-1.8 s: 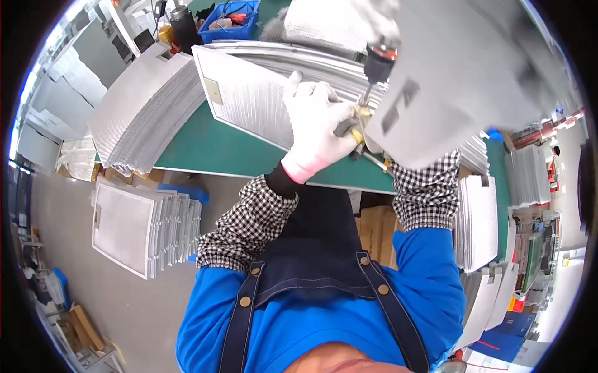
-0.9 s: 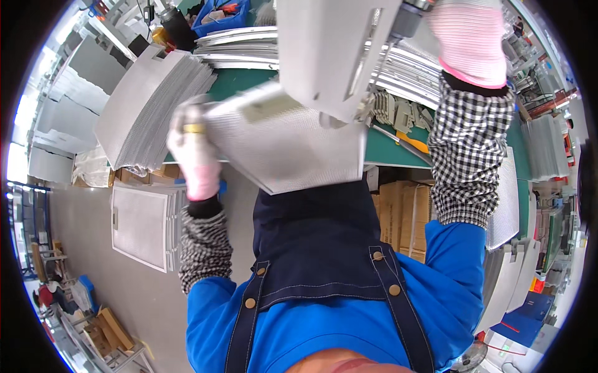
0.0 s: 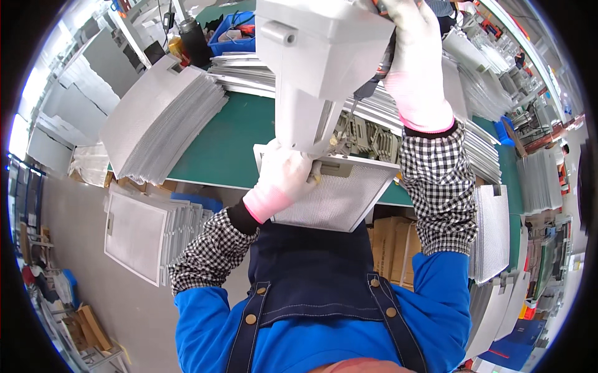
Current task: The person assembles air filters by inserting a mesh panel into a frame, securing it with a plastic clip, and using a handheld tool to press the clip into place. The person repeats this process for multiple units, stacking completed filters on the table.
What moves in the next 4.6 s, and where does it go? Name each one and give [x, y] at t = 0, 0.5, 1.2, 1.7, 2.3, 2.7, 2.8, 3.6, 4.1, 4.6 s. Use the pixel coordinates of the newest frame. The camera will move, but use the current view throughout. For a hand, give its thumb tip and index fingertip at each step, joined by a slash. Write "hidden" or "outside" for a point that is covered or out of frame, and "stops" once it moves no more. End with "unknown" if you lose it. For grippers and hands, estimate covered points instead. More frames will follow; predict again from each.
framed metal mesh filter: [329, 191] [334, 195] [316, 183] [297, 125] [98, 218] [132, 231] stops
power screwdriver with gray screw feeder: [329, 61] [341, 74] [333, 64] outside stops
notched silver mesh sheet: [142, 110] [142, 110] [142, 110] [142, 110] [142, 110] [142, 110] [142, 110] [148, 102] hidden [324, 171]
fine translucent mesh sheet: hidden hidden hidden hidden hidden hidden hidden [509, 135] [514, 129] [339, 173]
notched coarse mesh sheet: [492, 233] [492, 233] [492, 233] [492, 233] [492, 233] [492, 233] [492, 233] [492, 233] [449, 180] [344, 178]
left hand: [315, 161]/[320, 145] [323, 173]/[328, 158] [280, 157]/[271, 133] [234, 129]/[243, 128] [80, 259]/[80, 256] [114, 263]/[115, 268] [107, 248]/[107, 256] [179, 63]/[172, 47] unknown
right hand: outside [379, 15]/[366, 7] [369, 13]/[366, 4] [471, 49]/[471, 36] [455, 100]/[464, 105] [483, 93]/[481, 91] [501, 106]/[500, 94] [509, 185]/[511, 176] [486, 202]/[490, 191] [391, 196]/[389, 179]

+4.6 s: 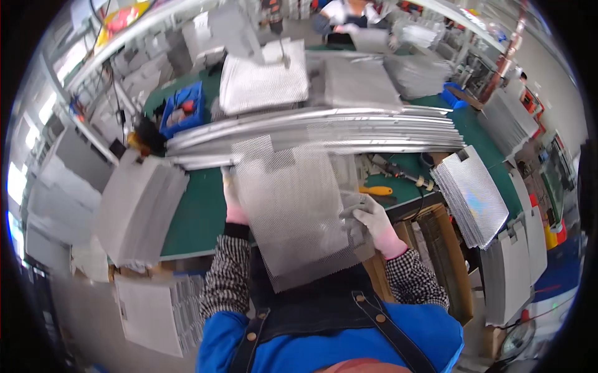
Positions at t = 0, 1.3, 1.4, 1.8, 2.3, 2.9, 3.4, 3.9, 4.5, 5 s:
notched silver mesh sheet: [292, 213] [290, 220] [290, 220] [292, 220] [291, 226] [291, 229] [287, 220] [289, 219] [292, 222] [284, 226]
bright wavy mesh sheet: [266, 76] [266, 76] [261, 74] [273, 60] [285, 224] [291, 229] hidden hidden hidden hidden
fine gray mesh sheet: [361, 82] [361, 82] [361, 82] [361, 82] [361, 82] [361, 82] [361, 82] [399, 58] [295, 227] [288, 232]
left hand: [226, 165]/[254, 156] [226, 183]/[250, 169] [223, 185]/[247, 173] [224, 183]/[253, 173] [224, 184]/[255, 172] [222, 186]/[249, 176] [217, 187]/[244, 174] [218, 184]/[247, 172] [214, 185]/[249, 170] [214, 187]/[237, 179]
right hand: [357, 211]/[351, 197] [300, 69]/[311, 50] [295, 71]/[305, 49] [311, 54]/[311, 46] [330, 203]/[326, 195] [334, 215]/[330, 208] [384, 94]/[401, 86] [429, 73]/[425, 67] [347, 229]/[337, 216] [349, 231]/[343, 222]

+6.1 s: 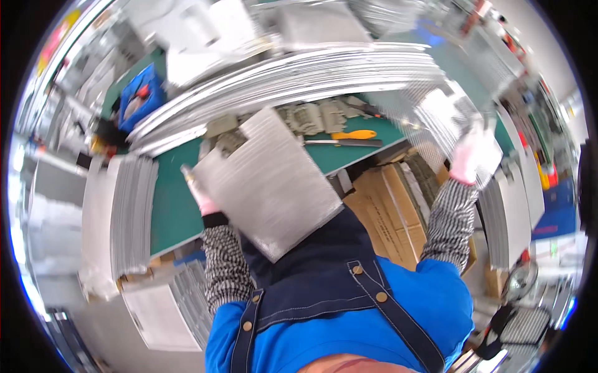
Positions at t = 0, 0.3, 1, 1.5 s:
notched silver mesh sheet: [266, 185] [273, 188] [269, 186] [232, 187]
notched coarse mesh sheet: [432, 126] [283, 194] [274, 183] [238, 179]
left hand: [186, 162]/[209, 143] [187, 162]/[215, 142] [176, 168]/[209, 136] [120, 173]/[141, 139]
right hand: [471, 120]/[477, 111] [317, 153]/[308, 141] [311, 149]/[309, 126] [299, 189]/[294, 168]

